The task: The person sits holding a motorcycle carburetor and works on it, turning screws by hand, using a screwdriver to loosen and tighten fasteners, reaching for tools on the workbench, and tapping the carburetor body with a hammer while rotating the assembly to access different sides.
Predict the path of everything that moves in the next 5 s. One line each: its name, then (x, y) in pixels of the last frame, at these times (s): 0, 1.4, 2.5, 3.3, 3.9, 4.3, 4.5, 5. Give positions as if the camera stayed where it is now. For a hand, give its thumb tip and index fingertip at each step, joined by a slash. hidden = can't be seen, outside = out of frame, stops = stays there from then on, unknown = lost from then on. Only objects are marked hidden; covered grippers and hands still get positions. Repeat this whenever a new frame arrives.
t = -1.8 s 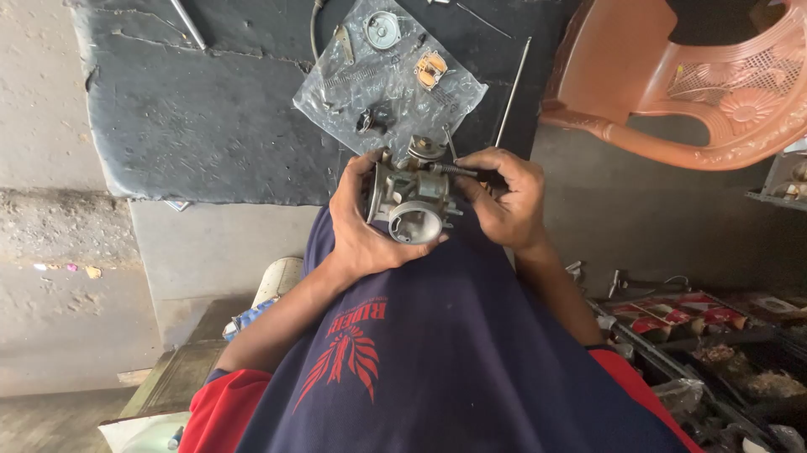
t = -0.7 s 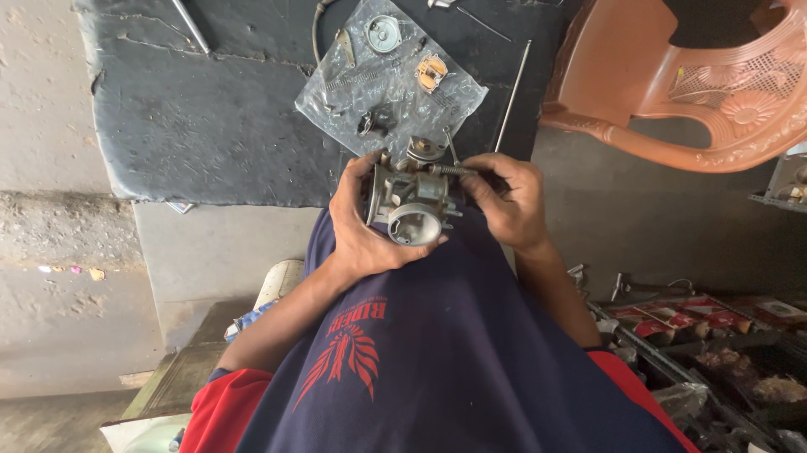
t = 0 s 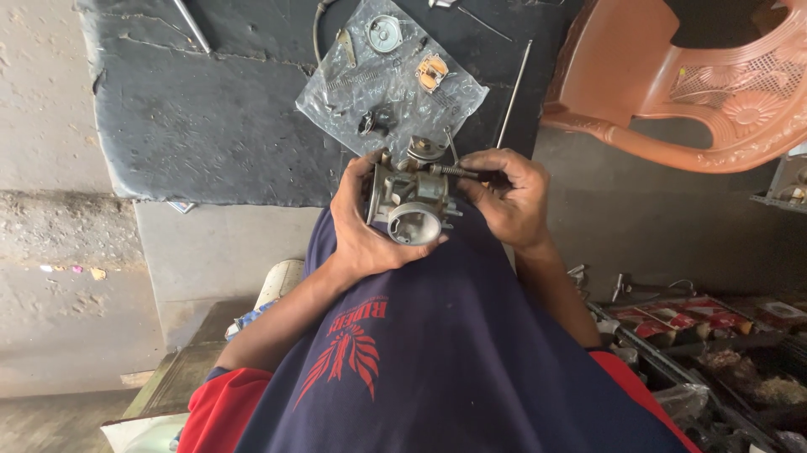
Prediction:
metal carburetor: (414, 196) (409, 195) (368, 175) (386, 176) (407, 181) (409, 204) (412, 215) (413, 216)
adjusting screw with spring: (458, 171) (470, 166) (434, 138) (425, 135) (383, 125) stops
left hand: (438, 237)/(381, 154) (436, 236)/(377, 154) (404, 209)/(336, 143) (417, 215)/(357, 142) (403, 227)/(402, 172) (415, 270)/(398, 161) (417, 281)/(400, 168) (423, 274)/(401, 174)
right hand: (460, 182)/(467, 167) (477, 173)/(487, 161) (432, 143)/(435, 139) (439, 145)/(440, 134) (456, 180)/(451, 168) (458, 192)/(452, 179) (459, 201)/(452, 187) (476, 193)/(469, 165)

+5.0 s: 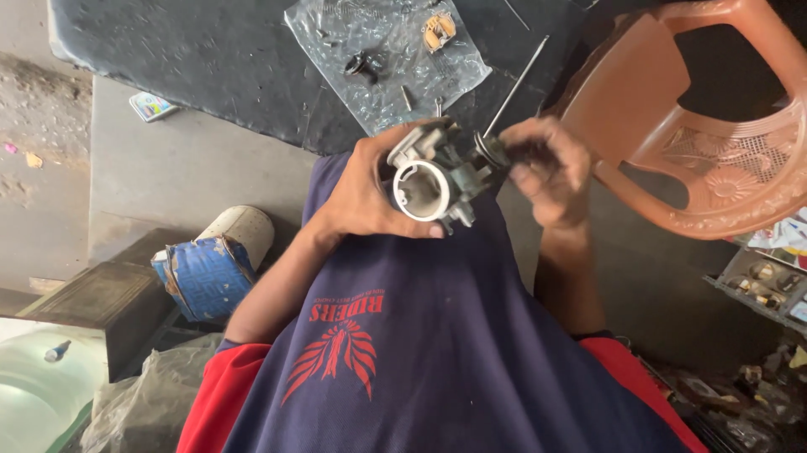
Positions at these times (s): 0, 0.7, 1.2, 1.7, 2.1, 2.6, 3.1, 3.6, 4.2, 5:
metal carburetor: (441, 174) (456, 189) (458, 192) (454, 197) (458, 198) (460, 196) (469, 210) (467, 211) (470, 211) (486, 223)
left hand: (438, 234)/(446, 125) (460, 240)/(455, 128) (462, 245)/(456, 126) (452, 252)/(452, 135) (458, 253)/(451, 134) (459, 252)/(453, 129) (461, 265)/(464, 139) (453, 264)/(463, 138) (456, 260)/(464, 134) (461, 281)/(481, 134)
right hand: (512, 170)/(511, 142) (499, 177)/(486, 149) (508, 197)/(497, 147) (504, 210)/(492, 160) (505, 199)/(490, 148) (502, 191)/(491, 145) (506, 201)/(507, 164) (507, 198)/(510, 163) (511, 201)/(510, 156) (523, 207)/(536, 163)

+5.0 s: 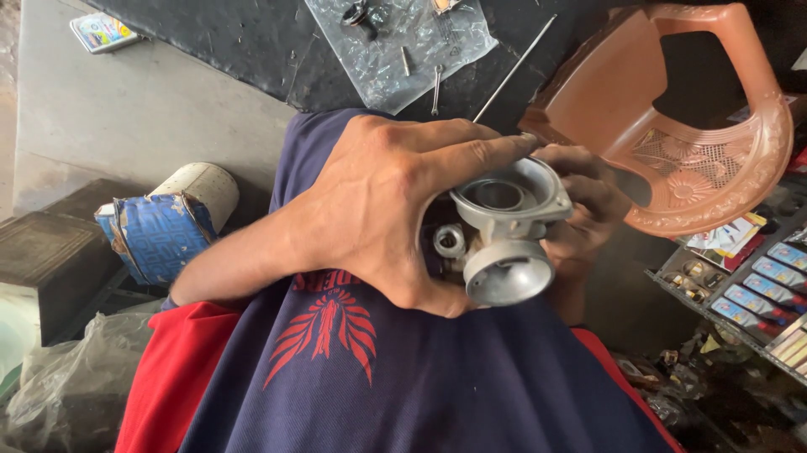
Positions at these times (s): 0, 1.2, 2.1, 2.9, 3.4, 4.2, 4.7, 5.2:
metal carburetor: (499, 229) (500, 230) (493, 225) (484, 202) (477, 192) (502, 168) (514, 192) (478, 252)
left hand: (470, 287)/(527, 137) (462, 286)/(529, 135) (464, 282)/(525, 135) (474, 260)/(511, 99) (466, 249)/(502, 97) (495, 234)/(481, 50) (463, 273)/(503, 72) (421, 277)/(483, 191)
right hand: (531, 217)/(555, 175) (533, 219)/(561, 178) (530, 223)/(557, 176) (522, 210)/(541, 162) (518, 240)/(529, 152) (517, 235)/(509, 161) (572, 218)/(552, 164) (517, 262)/(562, 222)

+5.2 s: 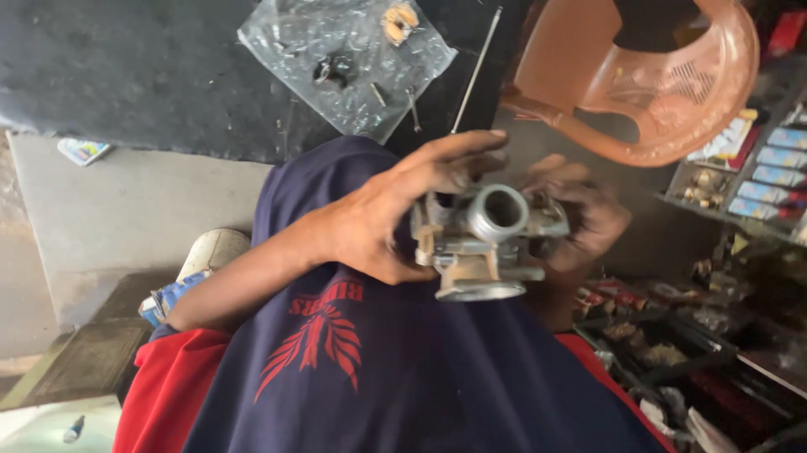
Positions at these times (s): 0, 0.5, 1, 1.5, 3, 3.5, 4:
metal carburetor: (485, 239) (473, 241) (475, 246) (468, 233) (458, 245) (472, 219) (491, 219)
left hand: (445, 277)/(466, 190) (458, 285)/(473, 186) (453, 277)/(467, 223) (449, 270)/(462, 205) (396, 220)/(442, 174) (472, 222)/(462, 151) (476, 224)/(472, 172)
right hand: (525, 233)/(550, 184) (511, 271)/(542, 211) (509, 251)/(531, 200) (528, 258)/(523, 190) (493, 337)/(515, 321) (524, 258)/(583, 228) (539, 244)/(573, 221)

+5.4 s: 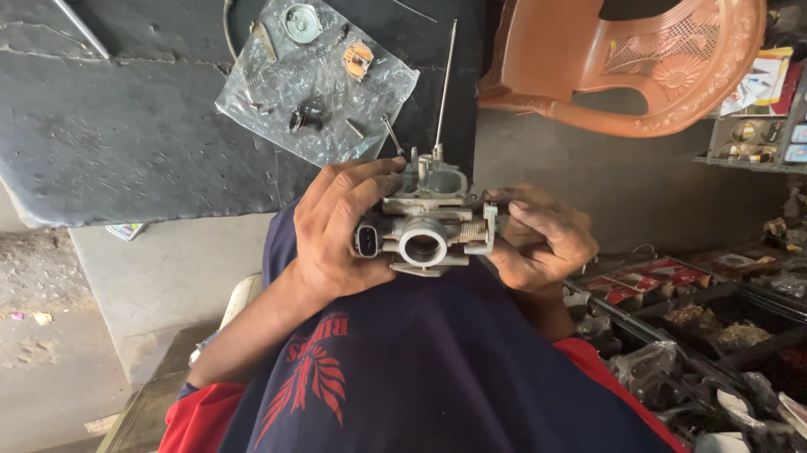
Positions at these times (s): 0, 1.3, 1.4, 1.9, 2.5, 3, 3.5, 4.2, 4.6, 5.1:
metal carburetor: (426, 221) (414, 218) (418, 215) (430, 248) (410, 222) (418, 201) (424, 206) (423, 199) (415, 192) (387, 178)
left hand: (420, 227)/(388, 174) (434, 265)/(387, 166) (435, 272)/(388, 166) (420, 316)/(428, 207) (424, 295)/(380, 178) (435, 264)/(366, 173) (429, 249)/(377, 178) (422, 240)/(375, 176) (429, 252)/(364, 165) (437, 227)/(294, 141)
right hand: (485, 247)/(516, 203) (460, 255)/(474, 212) (465, 246)/(483, 202) (475, 281)/(487, 215) (470, 233)/(475, 160) (463, 202)/(462, 148) (479, 225)/(477, 159) (476, 218)/(476, 151) (467, 203)/(463, 134) (439, 154)/(416, 119)

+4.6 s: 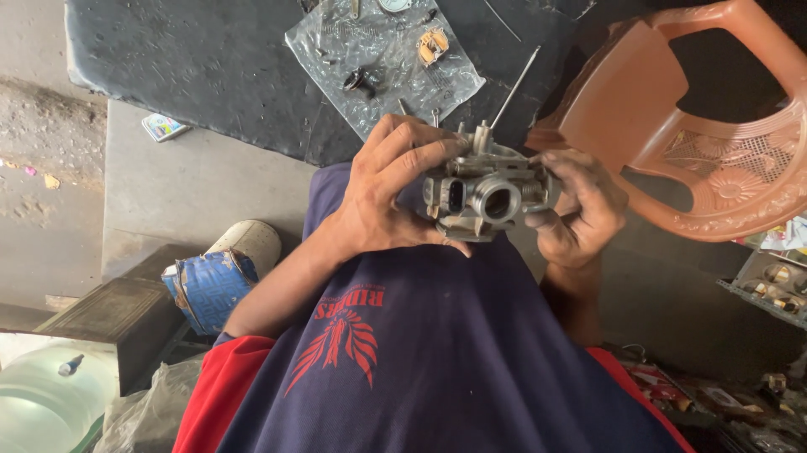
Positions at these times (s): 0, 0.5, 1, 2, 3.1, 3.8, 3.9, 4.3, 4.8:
metal carburetor: (485, 187) (462, 166) (462, 169) (494, 193) (467, 170) (466, 167) (470, 168) (483, 174) (476, 188)
left hand: (472, 249)/(461, 140) (490, 230)/(413, 89) (482, 229)/(424, 112) (479, 222)/(437, 106) (484, 219)/(444, 108) (476, 206)/(455, 114) (469, 202)/(466, 121) (477, 217)/(430, 90) (460, 219)/(465, 93)
right hand: (526, 220)/(551, 155) (514, 167)/(506, 127) (514, 161)/(493, 119) (527, 239)/(568, 173) (503, 175)/(496, 131) (487, 188)/(471, 122) (481, 207)/(474, 125) (477, 224)/(512, 127) (456, 246)/(507, 144)

